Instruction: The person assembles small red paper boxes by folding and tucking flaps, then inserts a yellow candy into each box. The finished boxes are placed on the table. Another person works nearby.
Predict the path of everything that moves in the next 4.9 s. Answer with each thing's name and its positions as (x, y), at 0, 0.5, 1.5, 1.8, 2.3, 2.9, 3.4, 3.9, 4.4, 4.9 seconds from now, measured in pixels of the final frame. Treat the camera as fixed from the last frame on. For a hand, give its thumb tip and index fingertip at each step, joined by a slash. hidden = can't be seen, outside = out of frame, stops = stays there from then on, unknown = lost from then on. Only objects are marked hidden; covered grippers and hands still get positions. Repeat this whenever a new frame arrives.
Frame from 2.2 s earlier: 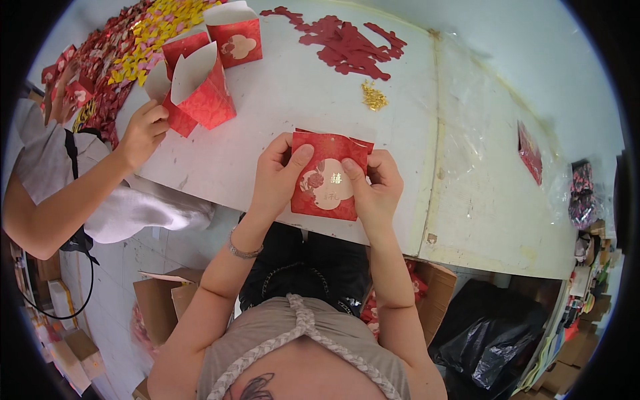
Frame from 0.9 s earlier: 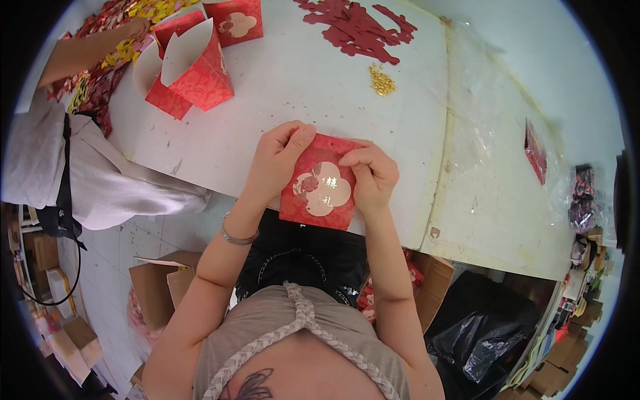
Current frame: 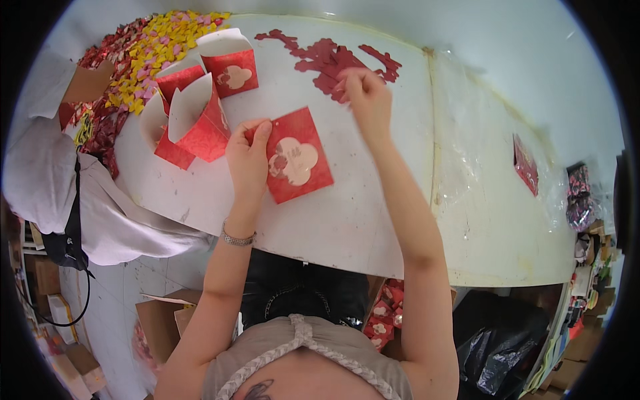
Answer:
red paper gift box: (296, 156) (311, 168) (318, 201) (322, 209) (324, 220) (327, 226) (324, 227) (321, 225) (320, 225) (318, 220)
dark red handle strap: hidden (386, 51) (316, 130) (321, 161) (347, 225) (341, 221) (340, 168) (328, 180) (307, 195) (302, 230)
small gold fastener: hidden hidden (383, 141) (326, 187) hidden hidden (323, 212) (320, 211) (318, 220) hidden
left hand: (277, 126)/(278, 125) (296, 133)/(296, 128) (311, 170)/(310, 160) (313, 180)/(313, 173) (316, 198)/(316, 193) (324, 217)/(315, 207) (328, 182)/(326, 165) (311, 159)/(335, 151) (301, 182)/(312, 181) (296, 225)/(311, 210)
right hand: (346, 95)/(345, 91) (376, 81)/(376, 81) (384, 145)/(384, 142) (334, 193)/(335, 187) (334, 210)/(335, 202) (335, 217)/(342, 210) (327, 216)/(340, 205) (325, 215)/(339, 208) (327, 221)/(341, 220) (322, 227)/(331, 214)

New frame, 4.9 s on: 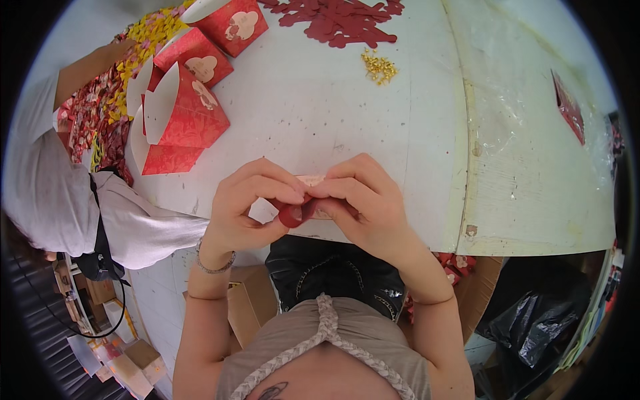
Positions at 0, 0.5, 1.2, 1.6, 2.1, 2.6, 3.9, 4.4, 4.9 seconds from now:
red paper gift box: (310, 198) (313, 197) (323, 200) (329, 208) hidden hidden hidden hidden hidden
red paper gift box: (186, 108) (186, 108) (186, 108) (186, 108) (279, 114) (356, 174) (342, 194) (358, 178) (351, 190)
dark red handle strap: (292, 214) (302, 200) (313, 162) (327, 171) hidden hidden hidden hidden hidden
left hand: (288, 207)/(297, 189) (300, 190)/(305, 178) (306, 179)/(304, 171) (316, 197)/(313, 182) (248, 157)/(248, 155) (332, 207)/(311, 153) (289, 180)/(307, 158) (312, 176)/(320, 177) (325, 169)/(325, 163)
right hand: (319, 204)/(322, 191) (322, 200)/(324, 192) (330, 181)/(337, 175) (329, 191)/(340, 188) (435, 232)/(441, 186) (369, 191)/(397, 169) (386, 175)/(400, 173) (380, 180)/(387, 181) (375, 178)/(381, 178)

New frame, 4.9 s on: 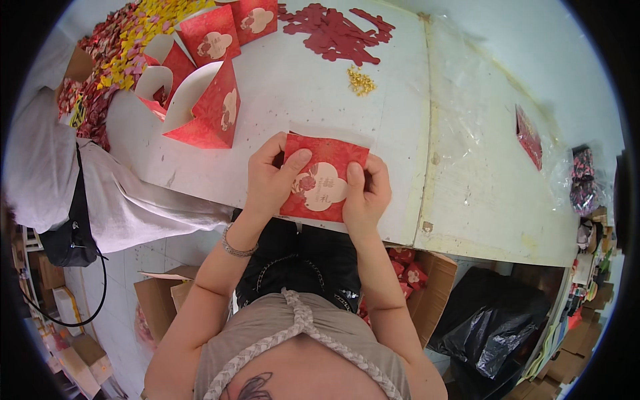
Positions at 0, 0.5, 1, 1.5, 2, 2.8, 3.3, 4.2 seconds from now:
red paper gift box: (323, 176) (321, 177) (318, 173) (315, 180) (314, 185) (293, 133) (299, 129) (308, 145)
dark red handle strap: hidden hidden hidden hidden hidden hidden (323, 45) (298, 95)
left hand: (306, 151)/(305, 148) (306, 136)/(312, 133) (307, 135)/(312, 125) (309, 137)/(310, 132) (308, 142)/(309, 137) (277, 109)/(274, 102) (283, 97)/(282, 87) (299, 116)/(295, 110)
right hand: (347, 165)/(351, 168) (347, 151)/(355, 159) (347, 146)/(354, 136) (344, 144)/(340, 134) (344, 149)/(337, 148) (351, 46)/(352, 46) (332, 67)/(334, 69) (365, 66)/(365, 65)

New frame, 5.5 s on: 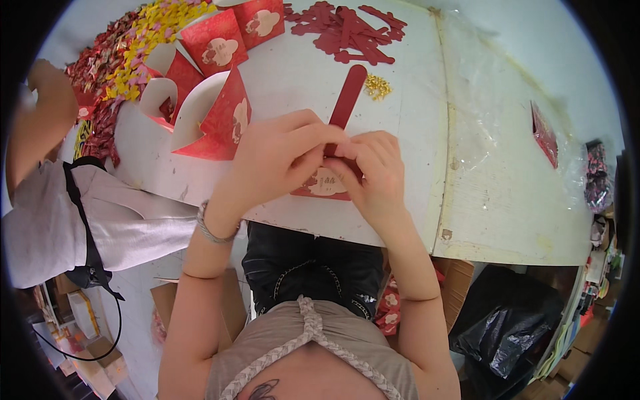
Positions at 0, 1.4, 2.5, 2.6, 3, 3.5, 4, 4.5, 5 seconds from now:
red paper gift box: (326, 180) (322, 157) (317, 179) (322, 181) (328, 209) hidden hidden hidden hidden
red paper gift box: (214, 118) (214, 118) (214, 118) (214, 118) (214, 118) (279, 114) (320, 141) (340, 148) (332, 155)
dark red handle strap: (346, 103) (299, 164) (310, 155) (317, 151) (339, 169) hidden hidden hidden hidden
left hand: (316, 145)/(331, 133) (291, 153)/(298, 146) (301, 171)/(301, 158) (305, 171)/(306, 157) (310, 181)/(310, 160) (316, 131)/(285, 85) (296, 156)/(283, 121) (303, 147)/(303, 137) (298, 130)/(303, 135)
right hand: (330, 163)/(341, 154) (315, 182)/(335, 178) (322, 173)/(339, 167) (320, 173)/(339, 169) (344, 190)/(360, 184) (324, 221)/(350, 154) (323, 166)/(350, 143) (352, 145)/(356, 143) (343, 148)/(350, 142)

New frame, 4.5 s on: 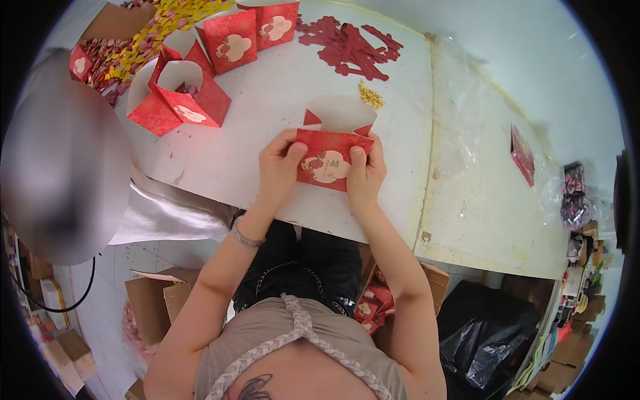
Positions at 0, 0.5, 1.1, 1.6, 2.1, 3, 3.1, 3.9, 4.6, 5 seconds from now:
red paper gift box: (334, 150) (326, 156) (326, 160) (321, 180) (323, 177) (307, 141) (307, 141) (313, 143) (309, 147) (307, 146)
dark red handle strap: hidden hidden hidden hidden hidden (375, 32) (375, 32) (292, 89) (295, 136) (291, 138)
left hand: (305, 141)/(305, 134) (302, 126)/(305, 132) (313, 129)/(310, 114) (315, 136)/(320, 132) (315, 129)/(319, 113) (294, 111)/(295, 106) (294, 111)/(294, 106) (306, 112)/(295, 108) (306, 116)/(301, 109) (300, 117)/(300, 111)
right hand: (348, 146)/(351, 145) (340, 147)/(346, 143) (343, 137)/(349, 127) (345, 147)/(342, 147) (358, 147)/(354, 147) (381, 45)/(378, 42) (384, 44)/(381, 42) (372, 108)/(376, 107) (317, 135)/(320, 126) (317, 132)/(320, 123)

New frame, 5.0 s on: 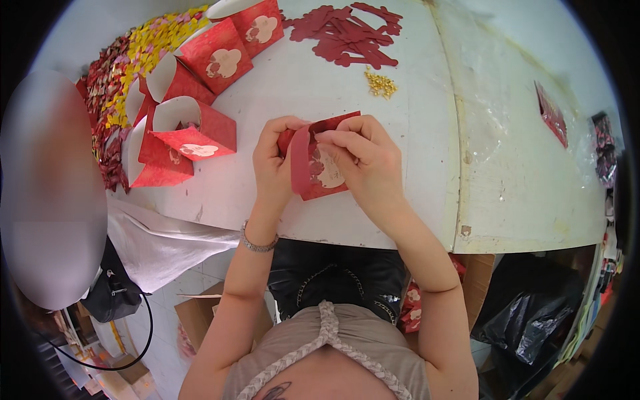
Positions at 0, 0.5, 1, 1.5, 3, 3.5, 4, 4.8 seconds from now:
red paper gift box: (322, 158) (321, 162) (325, 168) (320, 171) (316, 169) (317, 169) (317, 169) (304, 169)
dark red handle strap: (300, 158) (334, 178) (340, 146) (322, 123) (297, 144) (297, 147) (296, 144) (305, 159)
small gold fastener: (316, 135) (317, 141) (317, 147) (318, 153) (318, 153) (318, 151) (317, 151) hidden
left hand: (303, 132)/(303, 126) (308, 147)/(305, 141) (312, 148)/(303, 145) (296, 119)/(323, 107) (296, 136)/(292, 125) (299, 135)/(292, 120) (291, 135)/(287, 122) (307, 171)/(317, 152)
right hand: (327, 147)/(327, 137) (330, 156)/(332, 147) (337, 144)/(345, 135) (328, 156)/(339, 150) (329, 163)/(334, 156) (329, 160)/(334, 153) (329, 159)/(334, 153) (321, 171)/(325, 165)

